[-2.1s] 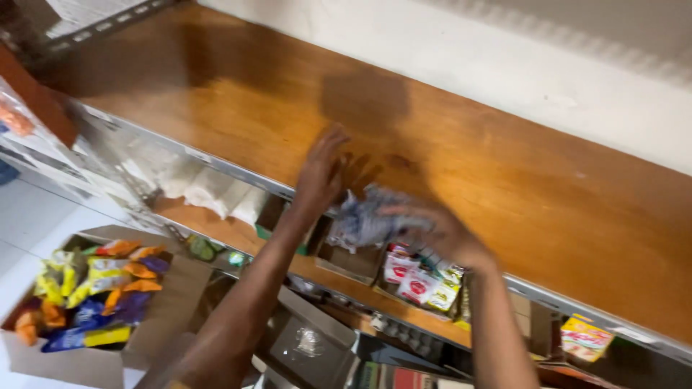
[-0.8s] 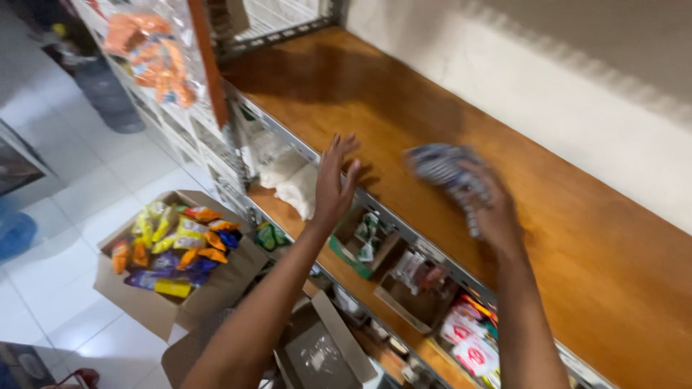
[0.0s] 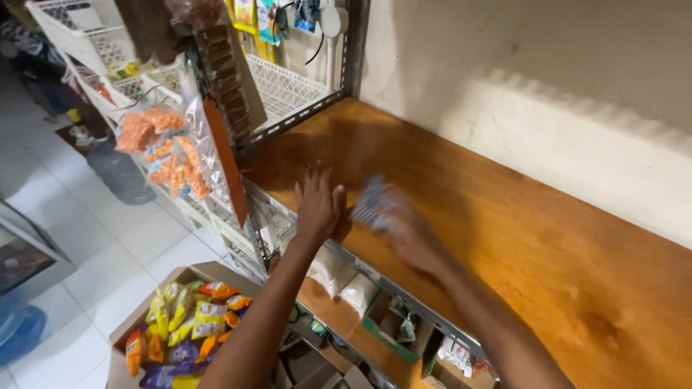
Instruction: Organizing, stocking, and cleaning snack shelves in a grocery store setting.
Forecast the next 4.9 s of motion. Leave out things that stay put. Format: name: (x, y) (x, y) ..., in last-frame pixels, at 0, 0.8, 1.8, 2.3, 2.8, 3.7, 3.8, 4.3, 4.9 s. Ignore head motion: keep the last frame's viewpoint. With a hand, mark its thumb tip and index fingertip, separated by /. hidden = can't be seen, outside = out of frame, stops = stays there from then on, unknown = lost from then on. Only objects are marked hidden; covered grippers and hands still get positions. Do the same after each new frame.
blue and white checkered cloth: (374, 203) (363, 149) (638, 359) (632, 338) outside outside outside outside outside
left hand: (338, 183)/(326, 163) (320, 166)/(296, 145) (442, 252)/(426, 218) (534, 316)/(519, 274) outside/(679, 339) outside outside outside outside
right hand: (387, 232)/(377, 212) (356, 183)/(360, 149) (612, 374)/(628, 348) (603, 364)/(626, 346) outside outside outside outside outside

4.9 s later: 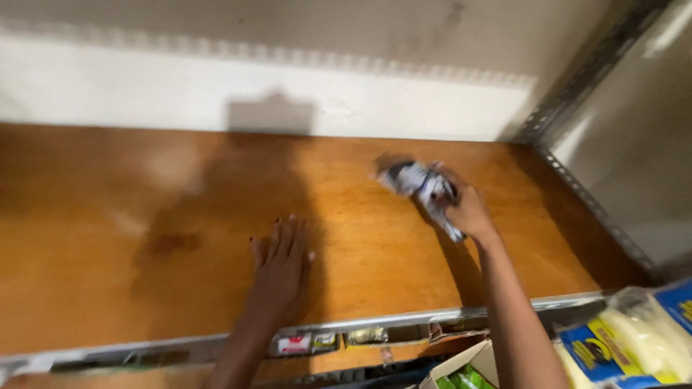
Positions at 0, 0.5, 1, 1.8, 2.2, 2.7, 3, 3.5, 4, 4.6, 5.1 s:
blue and white checkered cloth: (422, 187) (297, 231) (184, 281) outside outside outside outside outside (245, 321) outside outside
left hand: (313, 257)/(301, 223) (195, 246)/(174, 219) (116, 271)/(98, 241) outside outside outside outside outside outside outside outside
right hand: (434, 203)/(430, 178) (328, 235)/(299, 213) (230, 273)/(191, 264) outside outside outside outside (50, 379)/outside (262, 379)/(242, 347) outside outside

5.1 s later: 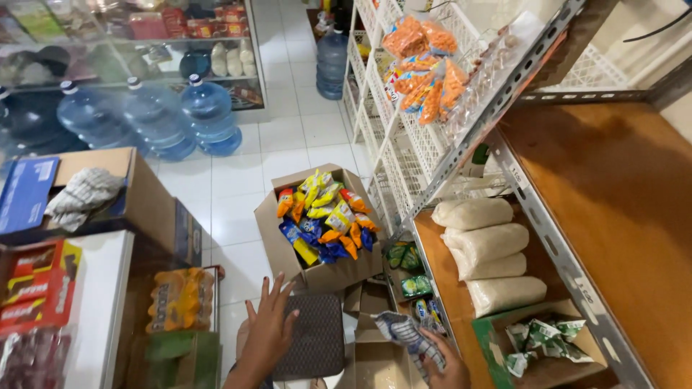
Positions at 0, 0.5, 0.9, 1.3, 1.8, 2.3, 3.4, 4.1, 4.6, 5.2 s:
blue and white checkered cloth: (411, 337) (350, 250) (312, 172) (286, 142) (270, 78) (305, 73) outside (457, 62) (461, 80) (422, 43)
left hand: (293, 311)/(291, 283) (262, 209)/(264, 182) (233, 117)/(229, 88) (241, 129)/(238, 100) (223, 88)/(215, 64) (277, 63)/(278, 53) outside outside outside outside
right hand: (427, 355)/(423, 329) (356, 264)/(361, 248) (313, 183)/(325, 178) (289, 154)/(299, 146) (276, 88)/(282, 85) (308, 82)/(316, 77) (441, 6)/outside (440, 64)/(447, 63) (440, 81)/(444, 83) (412, 45)/(420, 48)

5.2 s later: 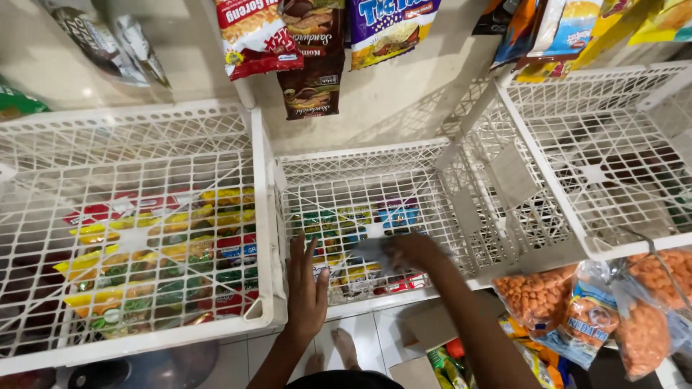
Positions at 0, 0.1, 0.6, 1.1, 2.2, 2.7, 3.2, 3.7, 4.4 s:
blue and white checkered cloth: (375, 252) (413, 249) (335, 286) (369, 272) (469, 274) (324, 168) (409, 141) (378, 143) (297, 207)
left hand: (325, 269)/(315, 239) (324, 268)/(315, 239) (328, 268)/(320, 241) (333, 286)/(328, 255) (341, 303)/(346, 284) (331, 277)/(316, 246) (337, 269)/(322, 241) (332, 270)/(320, 241) (326, 263)/(312, 238)
right hand: (388, 273)/(384, 258) (402, 279)/(399, 262) (339, 292)/(330, 294) (385, 288)/(366, 258) (470, 308)/(465, 278) (341, 189)/(316, 166) (410, 148)/(412, 133) (390, 160)/(382, 137) (306, 228)/(298, 212)

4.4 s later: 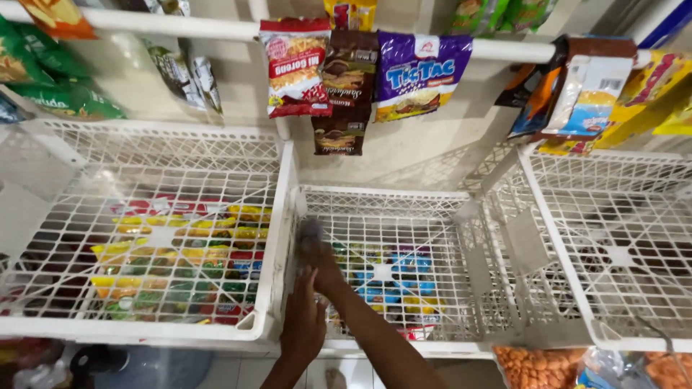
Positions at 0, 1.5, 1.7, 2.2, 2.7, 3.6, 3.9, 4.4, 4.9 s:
blue and white checkered cloth: (309, 236) (276, 280) (253, 217) (246, 290) (222, 136) (240, 179) (72, 226) (85, 194) (69, 238)
left hand: (321, 297)/(313, 270) (235, 382)/(239, 361) (114, 329)/(103, 306) outside outside outside outside outside outside
right hand: (313, 258)/(308, 241) (311, 309)/(278, 283) (273, 241)/(245, 213) (275, 301)/(239, 264) (226, 161)/(217, 137) (245, 217)/(244, 206) (109, 257)/(77, 246) (114, 198)/(92, 181) (101, 263)/(67, 262)

